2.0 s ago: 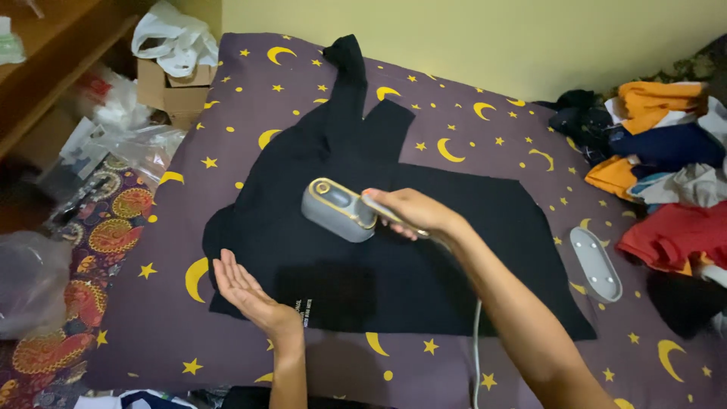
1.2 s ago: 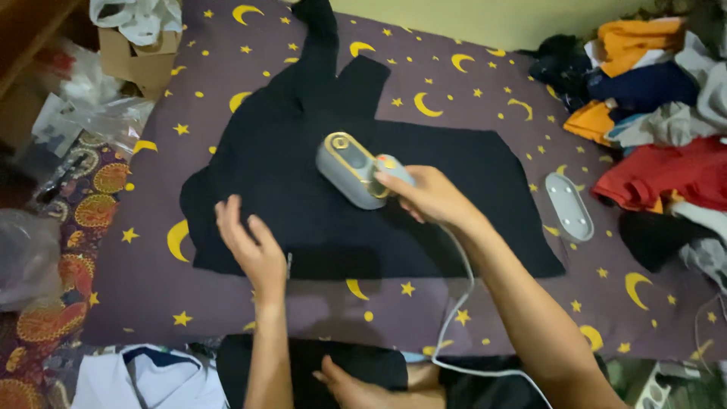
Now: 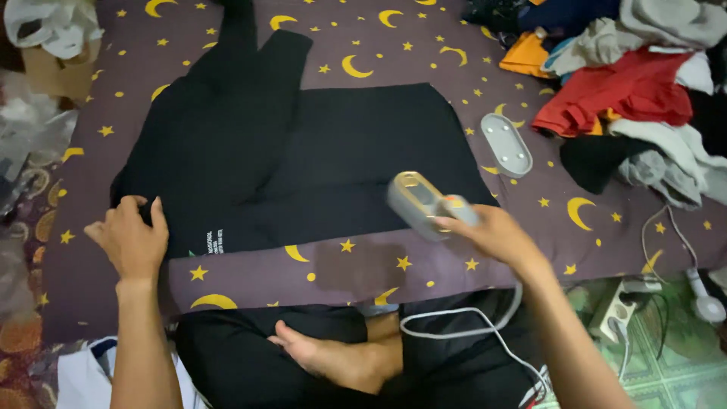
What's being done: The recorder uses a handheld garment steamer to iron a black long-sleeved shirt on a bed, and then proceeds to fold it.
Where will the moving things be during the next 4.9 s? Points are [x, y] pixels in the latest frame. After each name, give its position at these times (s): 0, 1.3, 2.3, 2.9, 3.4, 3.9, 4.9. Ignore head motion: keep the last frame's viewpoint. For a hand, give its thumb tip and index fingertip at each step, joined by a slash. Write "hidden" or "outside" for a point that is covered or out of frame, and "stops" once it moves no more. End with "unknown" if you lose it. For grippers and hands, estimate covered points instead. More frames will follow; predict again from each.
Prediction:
grey and gold handheld garment steamer: [420, 206] [441, 207] [300, 205] [473, 192] [466, 183] [522, 121] [507, 142]
black long-sleeved shirt: [290, 165] [283, 169] [283, 155] [281, 159] [271, 160] [277, 165] [296, 177]
left hand: [157, 203]/[144, 209] [149, 209]/[133, 209] [146, 205]/[136, 211] [142, 214]/[133, 217] [142, 223]/[134, 224] [139, 220]/[130, 222] [144, 228]/[130, 228]
right hand: [442, 222]/[456, 222] [468, 227]/[484, 236] [331, 220]/[341, 209] [489, 208]/[503, 221] [505, 173]/[502, 212] [543, 124]/[553, 143] [279, 54]/[262, 43]

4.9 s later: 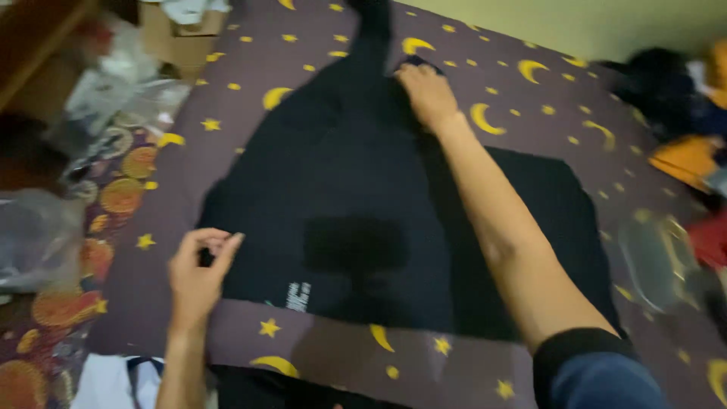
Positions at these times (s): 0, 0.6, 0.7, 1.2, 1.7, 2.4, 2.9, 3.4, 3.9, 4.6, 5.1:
grey and gold handheld garment steamer: [661, 259] [661, 259] [661, 259] [661, 259] [661, 259] [661, 259] [661, 259] [661, 259] [661, 259] [661, 259] [671, 276]
left hand: [237, 239]/[224, 236] [247, 251]/[227, 237] [247, 245]/[227, 229] [228, 286]/[237, 280] [259, 286]/[263, 266] [348, 267]/[351, 229] [338, 219]/[327, 217] [362, 252]/[355, 225] [346, 272]/[327, 227] [399, 281]/[382, 240] [285, 307]/[273, 269]
right hand: [411, 88]/[398, 72] [474, 91]/[469, 83] [539, 130]/[540, 122] [570, 308]/[579, 299] [584, 321]/[593, 311] [565, 302]/[583, 281] [365, 226]/[370, 210] [380, 236]/[385, 219] [472, 288]/[490, 254] [668, 290]/[714, 284] outside/[709, 295]

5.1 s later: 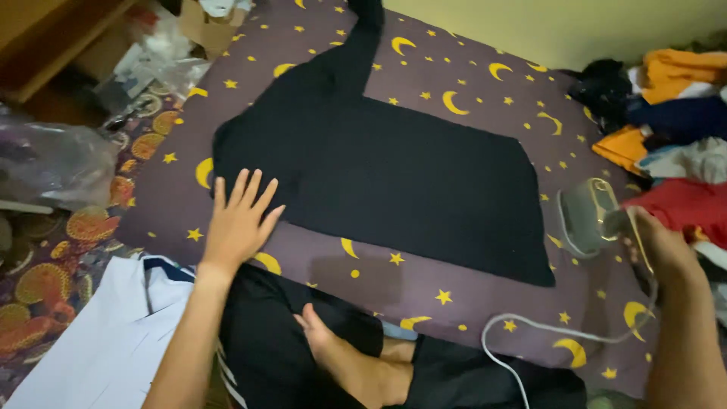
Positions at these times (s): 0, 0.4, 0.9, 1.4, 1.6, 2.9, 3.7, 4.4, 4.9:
grey and gold handheld garment steamer: [594, 215] [468, 189] [337, 188] [343, 183] [316, 183] [333, 171] [514, 220] [481, 209] [560, 207]
black long-sleeved shirt: [375, 176] [375, 176] [375, 176] [377, 164] [378, 163] [369, 152] [362, 150] [382, 154] [382, 154]
left hand: [281, 211]/[272, 180] [263, 210]/[260, 185] [242, 202]/[238, 193] [233, 191]/[228, 182] [239, 198]/[236, 181] [219, 188]/[219, 186] [222, 185]/[223, 185] [332, 183]/[319, 152] [323, 200]/[315, 171]
right hand: [635, 209]/[619, 226] [530, 197]/[508, 224] [350, 209]/[366, 213] [373, 205]/[383, 218] [342, 203]/[354, 214] [342, 198]/[353, 193] [515, 243]/[523, 260] [477, 232]/[493, 234] [603, 224]/[574, 247]

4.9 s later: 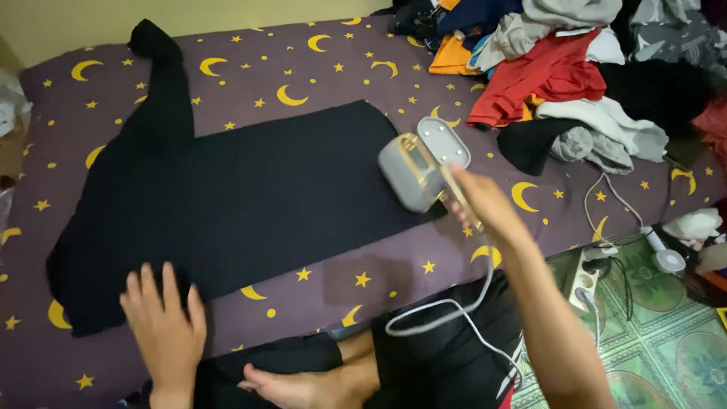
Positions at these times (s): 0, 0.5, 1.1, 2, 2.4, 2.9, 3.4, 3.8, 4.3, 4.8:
grey and gold handheld garment steamer: [413, 173] [440, 137] [447, 156] stops
black long-sleeved shirt: [233, 204] [233, 204] [224, 222] [246, 283] [260, 271] [272, 262] [277, 261] [272, 304] [264, 318] [287, 317]
left hand: [193, 288]/[164, 266] [159, 392]/[128, 387] [113, 327]/[114, 335] [125, 373]/[88, 375] [254, 229]/[239, 205] [163, 181]/[105, 153] [112, 191]/[101, 173] [107, 353]/[50, 379] [109, 379]/[104, 364] [148, 368]/[125, 351]
right hand: [455, 168]/[448, 196] [452, 136]/[470, 153] [420, 232]/[403, 205] [418, 245]/[414, 219] [283, 220]/[275, 194] [371, 164]/[366, 140] [390, 168]/[391, 159] [429, 235]/[418, 227] [378, 241]/[368, 221] [78, 263]/[95, 244]

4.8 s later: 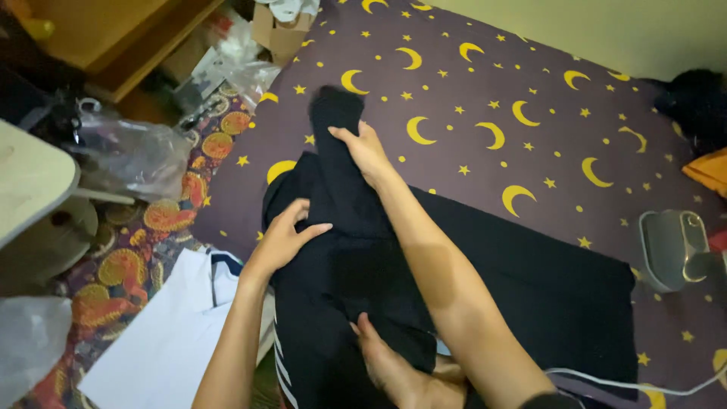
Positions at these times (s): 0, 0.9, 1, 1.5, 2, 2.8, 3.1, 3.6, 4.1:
black long-sleeved shirt: [426, 267] [419, 248] [417, 248] [426, 254] [424, 254] [432, 270] [435, 268] [434, 261] [432, 259]
left hand: [328, 229]/[315, 207] outside outside outside/[301, 408] outside [346, 377]/[341, 360] [309, 354]/[319, 352] [317, 333]/[320, 337] [319, 330]/[324, 334]
right hand: [334, 129]/[340, 122] [364, 396]/[349, 407] [355, 404]/[327, 408] outside outside [391, 387]/[379, 338] [371, 356]/[356, 340] [371, 368]/[359, 344] [378, 335]/[371, 328]

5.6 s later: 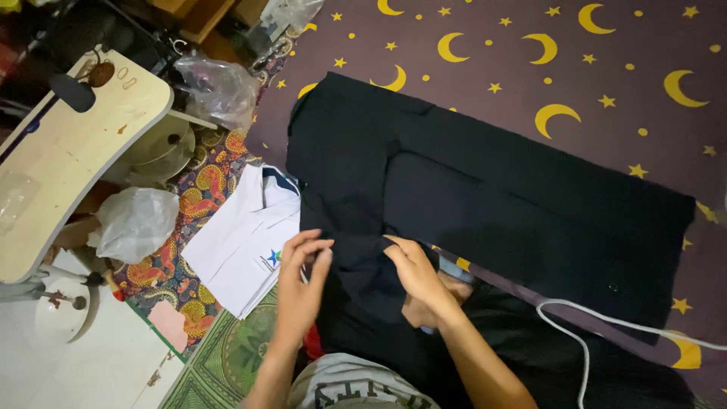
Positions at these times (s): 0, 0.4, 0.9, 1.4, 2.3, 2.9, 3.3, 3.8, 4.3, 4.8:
left hand: [328, 256]/[328, 244] [356, 276]/[350, 257] [343, 269]/[337, 263] [350, 314]/[365, 284] [342, 246]/[337, 233] [295, 369]/[315, 328] [369, 370]/[340, 294] [341, 319]/[323, 311] [344, 325]/[337, 309] [339, 308]/[340, 272]
right hand: [384, 244]/[372, 247] [384, 245]/[376, 250] [370, 273]/[372, 267] [391, 271]/[386, 237] [383, 285]/[378, 273] [336, 383]/[311, 382] [389, 303]/[387, 296] [367, 287]/[363, 274] [356, 358]/[367, 326] [349, 357]/[346, 308]

